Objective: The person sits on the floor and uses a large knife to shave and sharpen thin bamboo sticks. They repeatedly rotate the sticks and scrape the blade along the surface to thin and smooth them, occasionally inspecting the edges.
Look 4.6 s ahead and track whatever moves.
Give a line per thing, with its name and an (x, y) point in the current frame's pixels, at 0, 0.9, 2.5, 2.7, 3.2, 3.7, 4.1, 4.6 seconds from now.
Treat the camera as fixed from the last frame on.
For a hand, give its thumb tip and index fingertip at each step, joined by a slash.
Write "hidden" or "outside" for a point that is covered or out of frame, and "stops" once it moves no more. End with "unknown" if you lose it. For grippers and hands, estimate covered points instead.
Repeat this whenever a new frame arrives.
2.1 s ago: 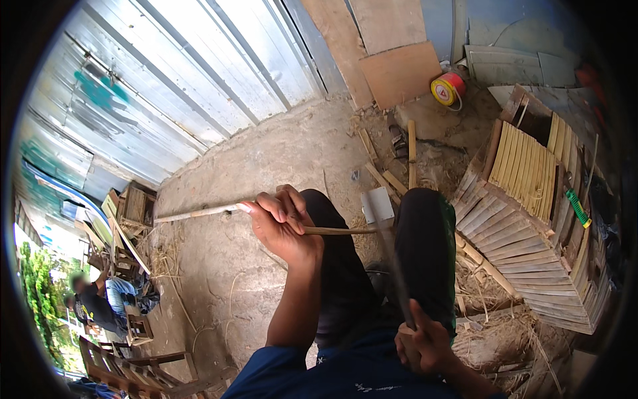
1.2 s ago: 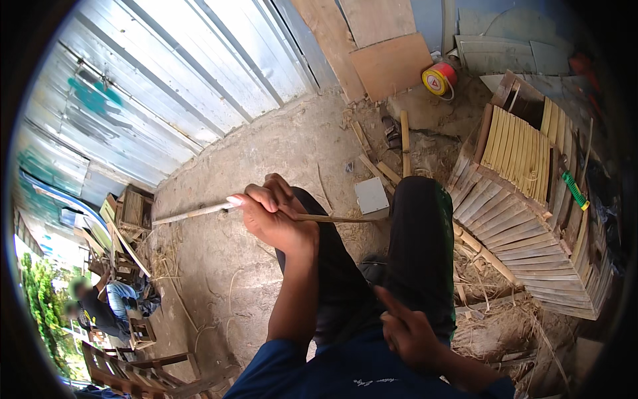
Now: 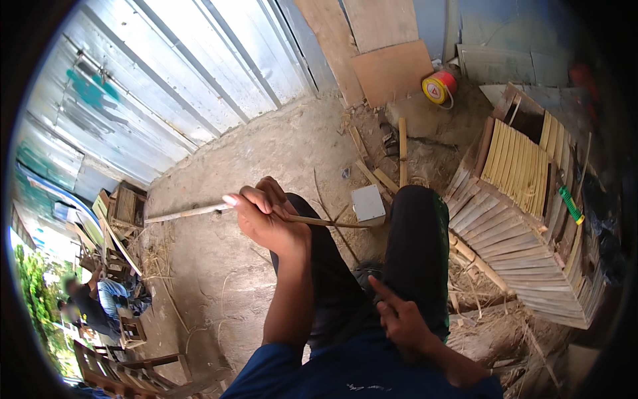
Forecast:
large knife with wooden handle: (361, 267) (361, 260) (370, 261) (372, 263) (376, 248) (382, 262) (363, 248) (389, 268)
thin bamboo stick: (311, 220) (311, 222) (321, 192) (320, 187) (322, 184) (334, 192) (343, 186) (351, 197)
left hand: (222, 196)/(265, 213) (225, 190)/(266, 210) (229, 147)/(269, 169) (228, 144)/(268, 167) (230, 135)/(266, 158) (239, 144)/(278, 170) (245, 139)/(286, 166) (254, 156)/(298, 185)
right hand: (378, 314)/(372, 285) (370, 295)/(366, 266) (369, 282)/(370, 261) (367, 277)/(371, 252) (379, 274)/(379, 251) (384, 282)/(387, 262) (378, 284)/(377, 259) (388, 288)/(390, 271)

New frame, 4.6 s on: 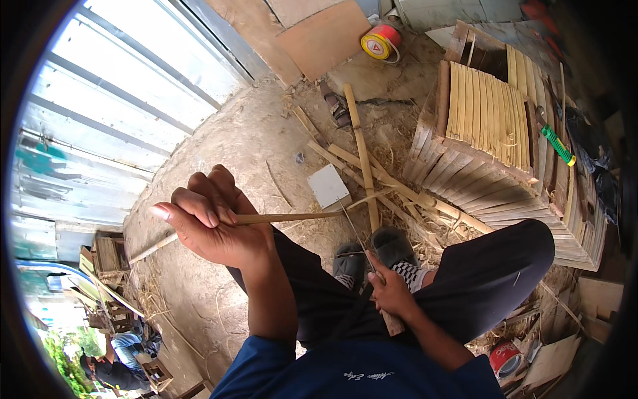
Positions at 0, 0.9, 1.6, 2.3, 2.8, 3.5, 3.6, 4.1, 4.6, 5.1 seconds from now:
large knife with wooden handle: (366, 253) (326, 250) (374, 253) (353, 254) (365, 258) (370, 263) (369, 263) (372, 267) stops
thin bamboo stick: (274, 217) (279, 220) (277, 223) (281, 211) (286, 210) (298, 233) (300, 231) (306, 226) (305, 226) (288, 213)
left hand: (150, 212)/(206, 225) (155, 230)/(216, 242) (151, 233)/(212, 240) (155, 225)/(219, 238) (156, 231)/(221, 241) (180, 283)/(255, 284) (180, 275)/(257, 283) (198, 217)/(262, 269) (190, 235)/(257, 272) (182, 226)/(245, 263)
right hand: (371, 276)/(369, 256) (360, 285)/(358, 256) (372, 275)/(380, 267) (367, 282)/(372, 267) (369, 280)/(380, 270) (375, 295)/(383, 270) (377, 299)/(384, 274) (376, 288)/(382, 273) (381, 289)/(389, 274) (380, 281)/(386, 268)

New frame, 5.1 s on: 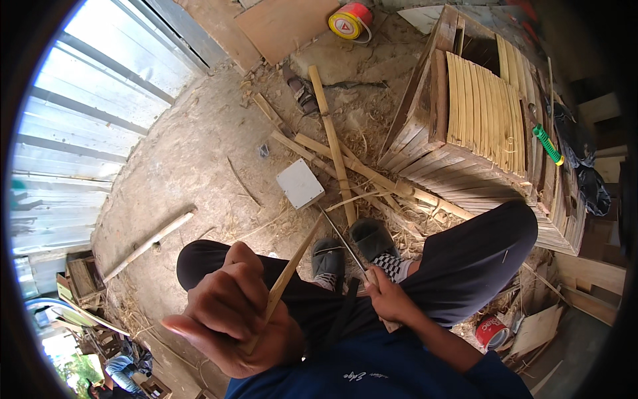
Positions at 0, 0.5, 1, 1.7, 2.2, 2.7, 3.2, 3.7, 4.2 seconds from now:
large knife with wooden handle: (360, 264) (357, 250) (370, 269) (408, 237) (432, 170) (399, 163) (362, 172) (367, 172) (373, 269)
thin bamboo stick: (286, 274) (292, 303) (265, 291) (245, 217) (253, 179) (271, 157) (271, 165) (247, 232) (218, 293)
left hand: (160, 319)/(250, 345) (175, 337)/(267, 353) (144, 335)/(212, 335) (204, 194)/(216, 179) (248, 157)/(237, 144) (282, 163)/(271, 149) (274, 163)/(277, 161) (195, 224)/(231, 150) (90, 214)/(177, 175)
right hand: (368, 283)/(372, 267) (358, 260)/(363, 251) (377, 286)/(375, 272) (437, 303)/(416, 290) (445, 273)/(397, 183) (405, 249)/(373, 176) (380, 248)/(354, 188) (387, 232)/(357, 185) (394, 313)/(370, 269)

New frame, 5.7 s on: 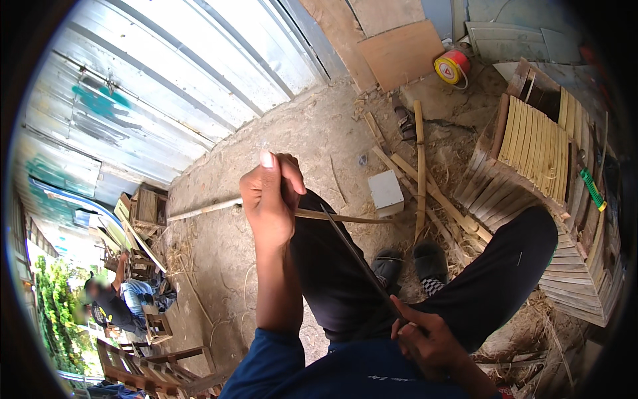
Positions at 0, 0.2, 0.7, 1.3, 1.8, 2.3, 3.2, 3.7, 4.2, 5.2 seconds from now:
large knife with wooden handle: (374, 279) (373, 281) (374, 288) (381, 283) (392, 287) (394, 293) (391, 233) (374, 252) (353, 247) (344, 259)
thin bamboo stick: (324, 216) (328, 218) (338, 228) (343, 227) (348, 230) (350, 229) (364, 225) (369, 222) (370, 221) (370, 227)
left hand: (256, 151)/(297, 189) (240, 166)/(290, 199) (218, 222)/(284, 232) (216, 239)/(283, 243) (223, 250)/(294, 249) (228, 240)/(296, 247) (250, 227)/(311, 237) (253, 224)/(314, 233) (245, 232)/(311, 235) (240, 242)/(305, 246)
right hand: (403, 332)/(392, 298) (401, 330)/(390, 297) (405, 332)/(391, 301) (408, 334)/(393, 304) (416, 334)/(401, 308) (423, 336)/(409, 308) (411, 308)/(400, 270) (399, 298)/(386, 263) (391, 303)/(378, 264) (389, 302)/(380, 267)

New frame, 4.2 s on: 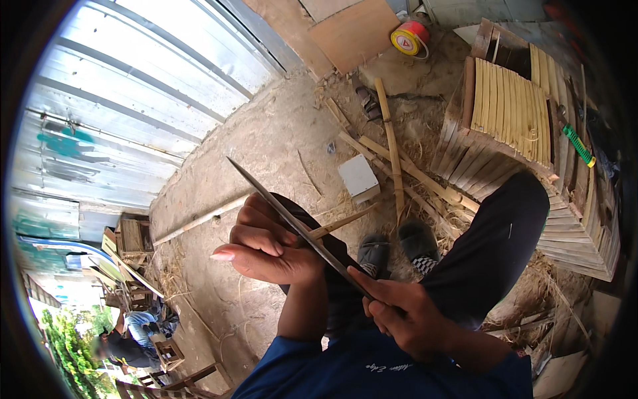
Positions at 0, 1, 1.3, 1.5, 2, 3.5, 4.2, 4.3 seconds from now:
large knife with wooden handle: (324, 251) (317, 265) (325, 263) (362, 256) (367, 257) (376, 230) (378, 288) (378, 289)
left hand: (203, 264)/(271, 253) (200, 275)/(268, 265) (199, 274)/(266, 263) (197, 274)/(263, 263) (192, 268)/(254, 259) (190, 249)/(262, 242) (190, 236)/(255, 256) (191, 234)/(256, 256)
right hand: (376, 303)/(354, 264) (374, 302)/(357, 267) (376, 301)/(359, 267) (375, 285)/(362, 251) (375, 275)/(365, 246) (377, 234)/(373, 216) (411, 330)/(396, 306) (411, 331)/(395, 308)

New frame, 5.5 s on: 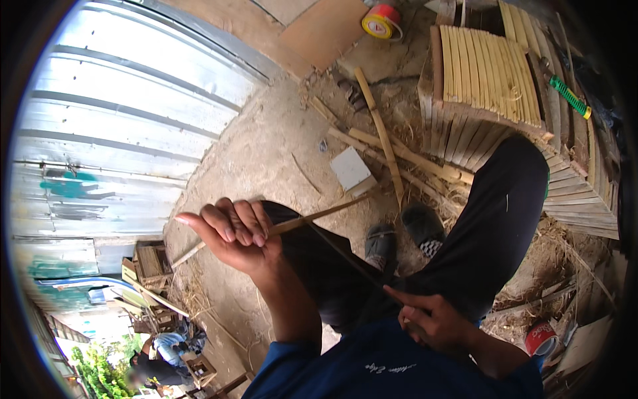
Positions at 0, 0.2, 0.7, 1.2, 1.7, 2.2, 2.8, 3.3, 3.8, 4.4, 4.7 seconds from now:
large knife with wooden handle: (369, 274) (366, 270) (365, 274) (367, 268) (380, 251) (373, 245) (402, 247) (395, 247) (424, 264) (419, 243) (414, 248)
thin bamboo stick: (304, 219) (303, 223) (303, 222) (303, 224) (300, 218) (303, 204) (285, 205) (280, 206) (271, 213) (286, 213) (289, 217)
left hand: (177, 221)/(227, 240) (178, 227)/(230, 243) (180, 226)/(237, 239) (183, 232)/(239, 243) (175, 232)/(224, 239) (175, 199)/(228, 211) (179, 180)/(226, 196) (180, 174)/(225, 193) (175, 205)/(217, 212) (172, 225)/(213, 219) (168, 238)/(206, 231)
right hand: (407, 313)/(389, 291) (413, 314)/(391, 283) (398, 312)/(382, 284) (395, 301)/(380, 278) (394, 276)/(386, 256) (390, 264)/(380, 249) (398, 246)/(392, 233) (391, 247)/(387, 237) (417, 267)/(415, 259) (428, 272)/(418, 256) (407, 248)/(405, 246)

